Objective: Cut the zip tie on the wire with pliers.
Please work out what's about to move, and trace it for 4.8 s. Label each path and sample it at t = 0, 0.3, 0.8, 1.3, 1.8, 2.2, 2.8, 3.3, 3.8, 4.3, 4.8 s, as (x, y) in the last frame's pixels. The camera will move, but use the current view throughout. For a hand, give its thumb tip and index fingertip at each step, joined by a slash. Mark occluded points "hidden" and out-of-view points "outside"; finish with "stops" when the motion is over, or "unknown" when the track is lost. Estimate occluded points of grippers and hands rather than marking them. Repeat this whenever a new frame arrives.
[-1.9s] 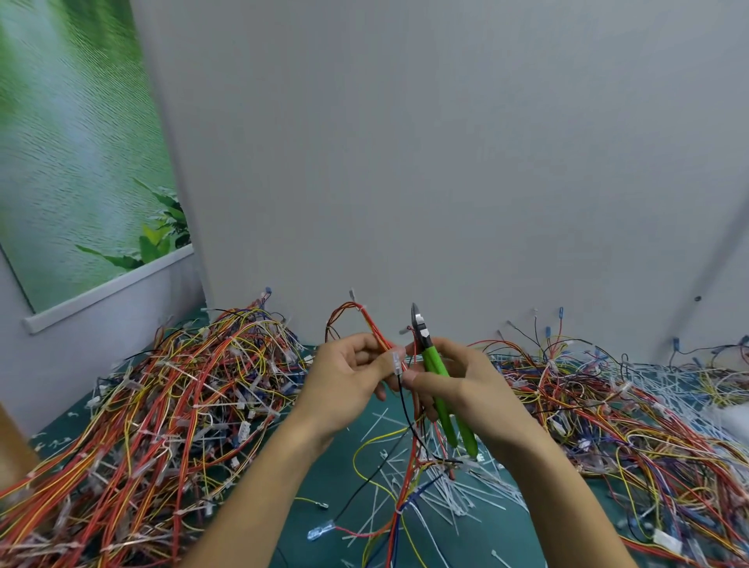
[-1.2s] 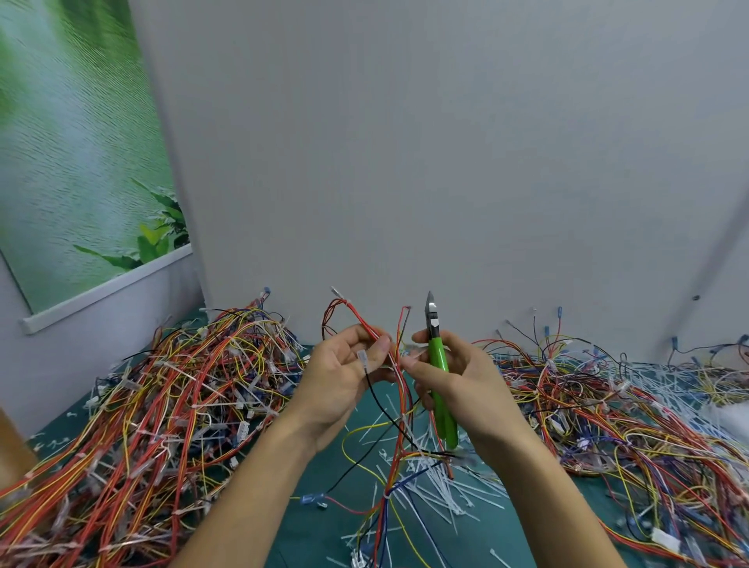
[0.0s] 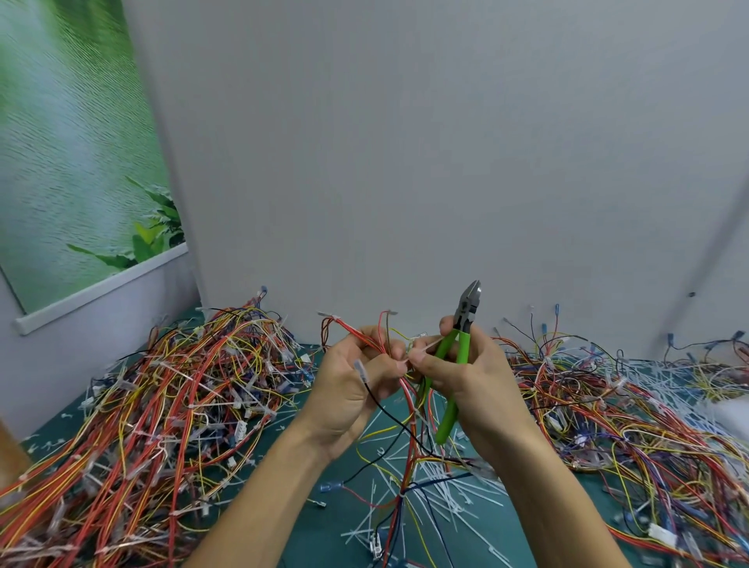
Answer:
green-handled cutting pliers: (453, 345) (463, 343) (496, 345) (432, 387) (430, 388) (434, 387) (434, 388) (428, 387) (429, 390) (428, 388) (424, 386)
multicolored wire harness with zip ties: (407, 386) (423, 383) (383, 372) (374, 368) (375, 372) (376, 373) (379, 374) (376, 376) stops
left hand: (407, 364)/(395, 346) (414, 354)/(419, 355) (373, 327)/(385, 314) (377, 326)/(388, 312) (379, 329)/(388, 307) (377, 333)/(377, 331) (388, 334)/(391, 329) (387, 334)/(387, 333) (390, 338)/(390, 339) (387, 335)/(389, 333) (385, 336)/(386, 336)
right hand: (411, 355)/(431, 333) (421, 339)/(441, 326) (473, 311)/(478, 324) (409, 406)/(377, 380) (410, 406)/(381, 384) (411, 406)/(383, 384) (409, 396)/(382, 380) (401, 387)/(379, 376) (394, 377)/(375, 384) (391, 379)/(379, 377) (395, 387)/(379, 380)

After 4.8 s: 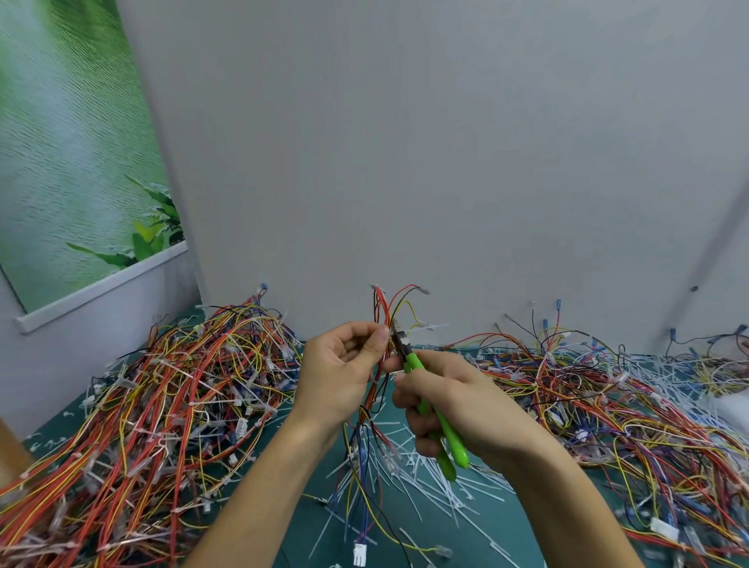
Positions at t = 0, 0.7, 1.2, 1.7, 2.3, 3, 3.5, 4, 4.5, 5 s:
right hand: (395, 383)/(379, 377) (393, 382)/(380, 376) (389, 380)/(383, 374) (386, 382)/(380, 379) (389, 377)/(383, 375) (393, 378)/(382, 374) (387, 377)/(385, 376) (384, 371)/(385, 378) (391, 377)/(386, 376) (389, 375)/(384, 377)

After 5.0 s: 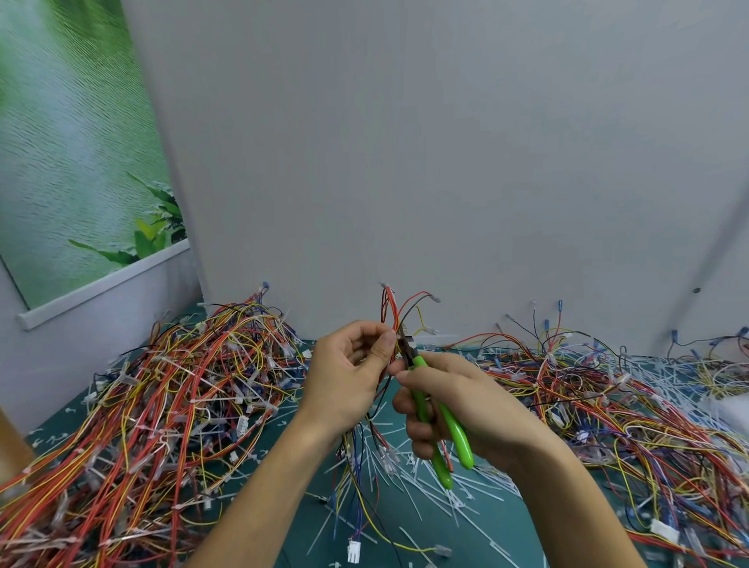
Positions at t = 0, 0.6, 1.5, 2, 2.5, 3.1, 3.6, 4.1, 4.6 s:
right hand: (389, 375)/(385, 376) (385, 374)/(389, 376) (389, 371)/(401, 379) (389, 363)/(390, 372) (389, 369)/(402, 378) (395, 378)/(399, 376) stops

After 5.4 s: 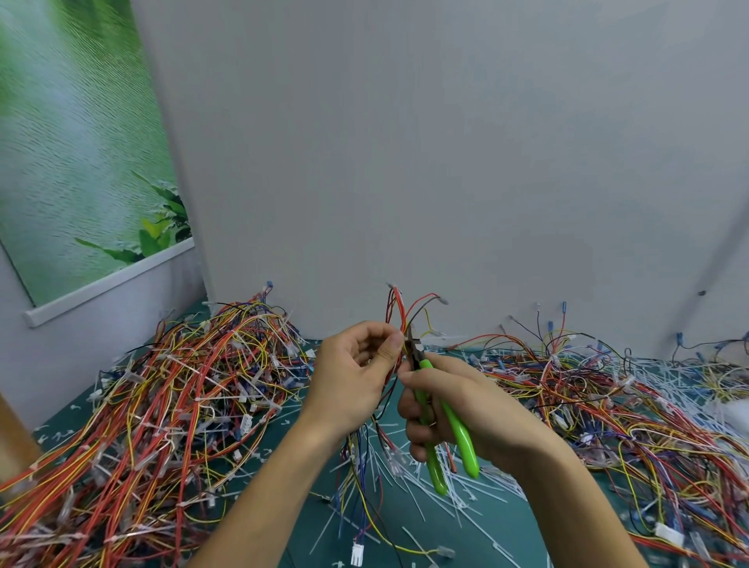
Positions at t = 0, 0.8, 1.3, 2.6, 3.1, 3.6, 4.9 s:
green-handled cutting pliers: (433, 389) (436, 390) (439, 390) (431, 389) (436, 388) (444, 390) (449, 394)
multicolored wire harness with zip ties: (391, 379) (390, 381) (392, 380) (390, 379) (395, 377) (405, 360) (405, 374)
right hand: (395, 378)/(397, 377) (396, 364)/(397, 377) (395, 372)/(409, 378) (392, 375)/(399, 383) (400, 378)/(406, 383) (407, 368)/(408, 384) (405, 387)/(417, 394)

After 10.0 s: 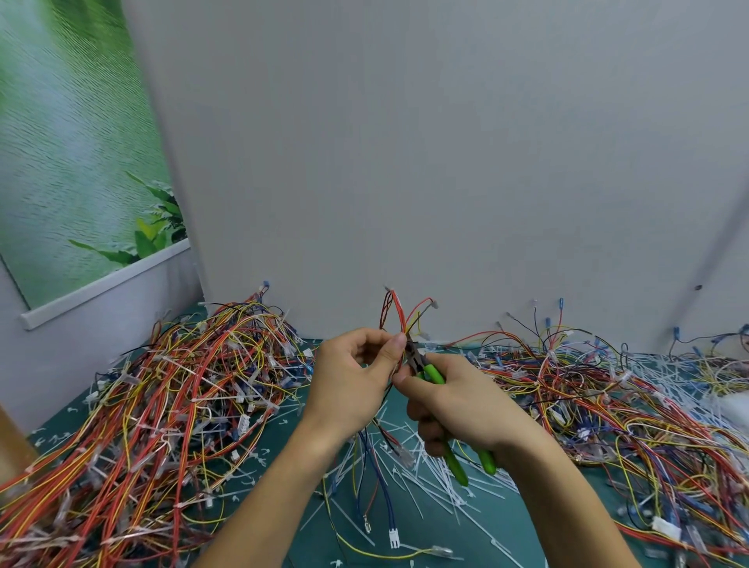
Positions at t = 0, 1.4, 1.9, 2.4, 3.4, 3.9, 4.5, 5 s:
green-handled cutting pliers: (439, 391) (449, 368) (440, 367) (458, 345) (466, 342) (470, 337) (500, 342) (450, 366)
multicolored wire harness with zip ties: (391, 377) (387, 384) (385, 386) (406, 383) (420, 384) (421, 383) (397, 362) (371, 352)
left hand: (401, 336)/(403, 342) (384, 326)/(395, 337) (383, 320)/(393, 328) (427, 371)/(420, 349) (419, 364)/(421, 367) (421, 357)/(429, 359) (391, 330)/(395, 319) (361, 313)/(361, 297)
right hand: (392, 373)/(409, 387) (405, 354)/(417, 364) (388, 373)/(404, 361) (410, 345)/(432, 337) (420, 345)/(438, 335) (426, 342)/(445, 337) (520, 306)/(518, 326) (448, 353)/(418, 374)

